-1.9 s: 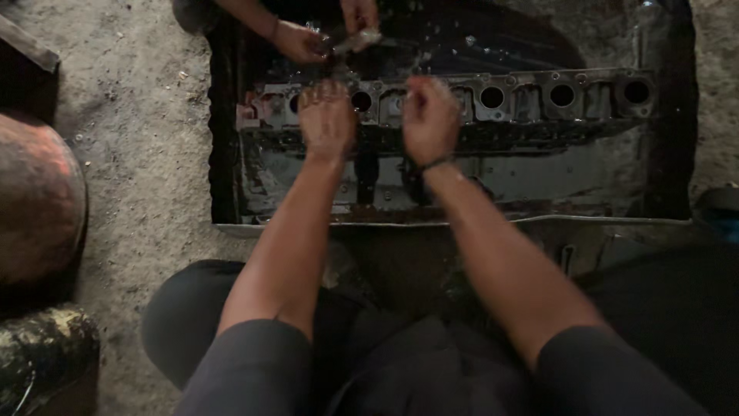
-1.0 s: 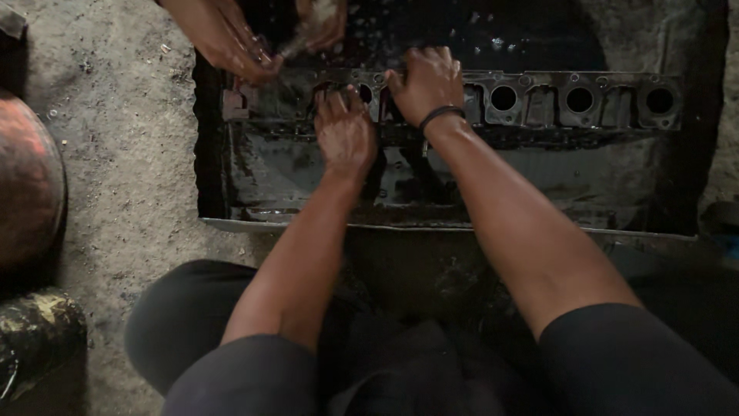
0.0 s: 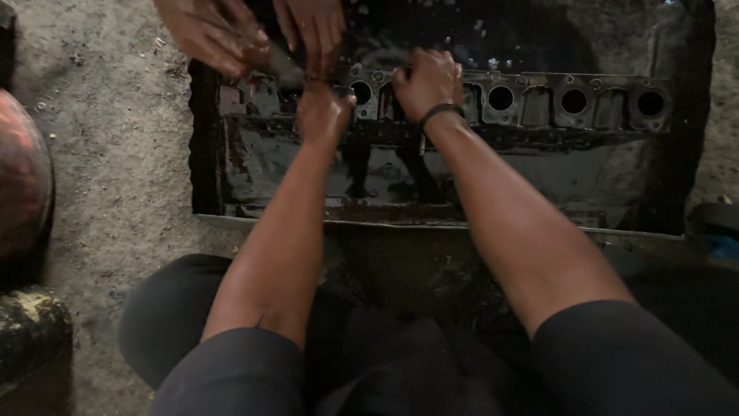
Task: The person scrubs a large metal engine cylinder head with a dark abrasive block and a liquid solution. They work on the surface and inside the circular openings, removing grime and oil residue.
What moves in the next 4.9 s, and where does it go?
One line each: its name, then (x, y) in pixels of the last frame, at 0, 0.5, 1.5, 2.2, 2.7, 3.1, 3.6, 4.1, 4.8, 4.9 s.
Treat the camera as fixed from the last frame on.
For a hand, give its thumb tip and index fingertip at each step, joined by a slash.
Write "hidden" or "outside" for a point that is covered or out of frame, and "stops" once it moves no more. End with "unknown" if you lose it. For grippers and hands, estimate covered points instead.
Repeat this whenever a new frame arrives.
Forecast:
dark abrasive block: (339, 91) (337, 89) (333, 93) (339, 93) (343, 79) (336, 99) (338, 82) (343, 81) (338, 78) (340, 73)
left hand: (353, 98)/(320, 86) (351, 90)/(323, 78) (341, 90)/(326, 94) (347, 101)/(329, 97) (356, 82)/(326, 68) (348, 109)/(328, 108) (353, 87)/(323, 63) (355, 91)/(322, 75) (351, 78)/(320, 73) (351, 75)/(326, 72)

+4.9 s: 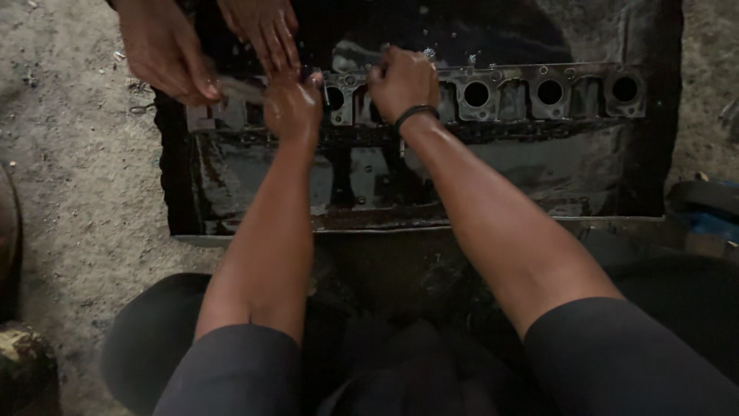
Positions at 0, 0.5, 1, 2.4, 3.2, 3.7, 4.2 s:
dark abrasive block: (307, 75) (304, 98) (308, 75) (306, 76) (307, 75) (307, 101) (322, 90)
left hand: (319, 77)/(293, 75) (320, 105)/(292, 102) (319, 79)/(293, 74) (317, 75)/(300, 79) (317, 75)/(298, 84) (320, 104)/(295, 105) (319, 77)/(294, 93)

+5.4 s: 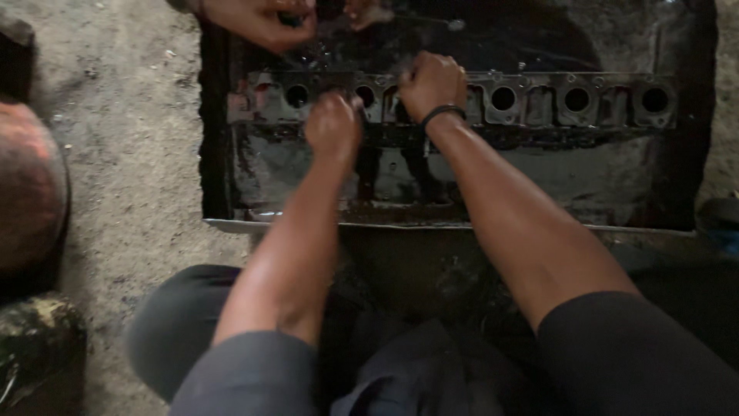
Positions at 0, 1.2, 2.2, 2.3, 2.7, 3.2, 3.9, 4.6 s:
left hand: (358, 99)/(338, 105) (349, 94)/(334, 106) (353, 82)/(327, 88) (353, 80)/(321, 79) (358, 99)/(345, 114) (353, 91)/(339, 104) (352, 89)/(337, 104) (351, 86)/(337, 98)

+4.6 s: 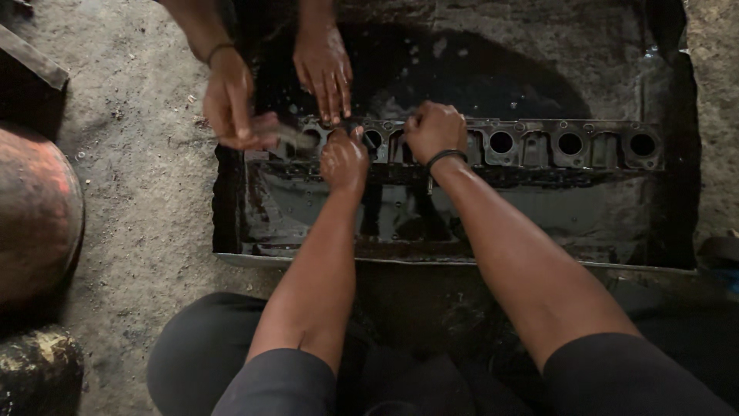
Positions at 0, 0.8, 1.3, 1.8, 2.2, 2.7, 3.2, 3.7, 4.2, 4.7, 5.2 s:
dark abrasive block: (350, 128) (350, 128) (350, 125) (377, 128) (377, 138) (385, 135) (376, 125) (377, 122) (374, 145) (380, 131) (374, 115)
left hand: (358, 128)/(345, 137) (358, 127)/(347, 137) (359, 125)/(349, 138) (391, 130)/(374, 141) (387, 139)/(365, 152) (387, 129)/(368, 146) (385, 124)/(365, 142) (385, 118)/(365, 137) (384, 141)/(364, 163) (387, 128)/(367, 141) (382, 114)/(363, 124)

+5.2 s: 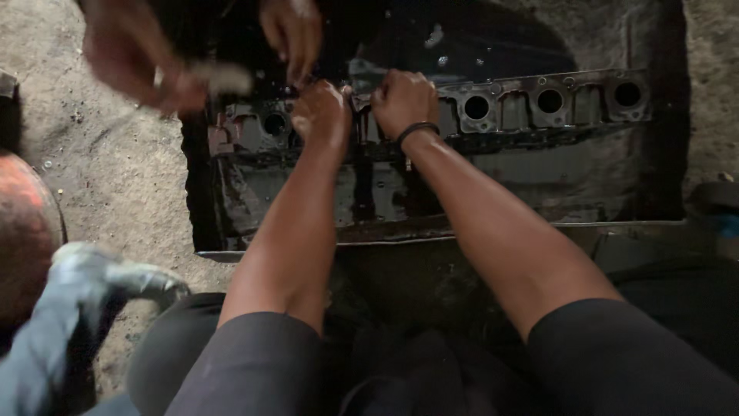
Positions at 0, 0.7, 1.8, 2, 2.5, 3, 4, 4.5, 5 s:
dark abrasive block: (342, 90) (346, 103) (351, 118) (347, 98) (353, 116) (351, 101) (339, 111) (325, 117) (329, 115)
left hand: (350, 88)/(331, 100) (348, 96)/(331, 111) (354, 113)/(335, 128) (348, 92)/(329, 109) (352, 107)/(334, 120) (348, 94)/(336, 110) (337, 101)/(324, 120) (326, 106)/(316, 125) (324, 103)/(314, 118)

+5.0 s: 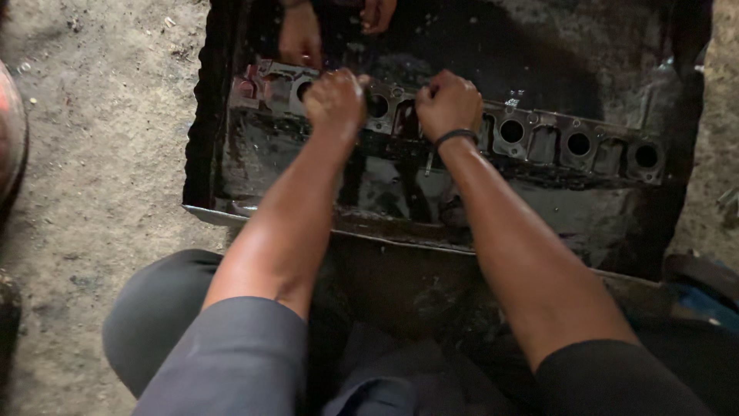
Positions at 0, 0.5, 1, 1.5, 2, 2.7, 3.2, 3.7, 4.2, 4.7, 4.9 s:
dark abrasive block: (366, 92) (390, 95) (404, 104) (361, 85) (368, 85) (400, 102) (371, 104) (370, 126) (379, 117) (392, 125) (402, 114)
left hand: (366, 78)/(349, 91) (383, 86)/(373, 95) (389, 85)/(376, 92) (365, 78)/(349, 92) (366, 80)/(359, 89) (390, 95)/(386, 95) (372, 88)/(359, 99) (367, 114)/(352, 125) (375, 99)/(361, 113) (387, 116)/(376, 129) (395, 106)/(387, 120)

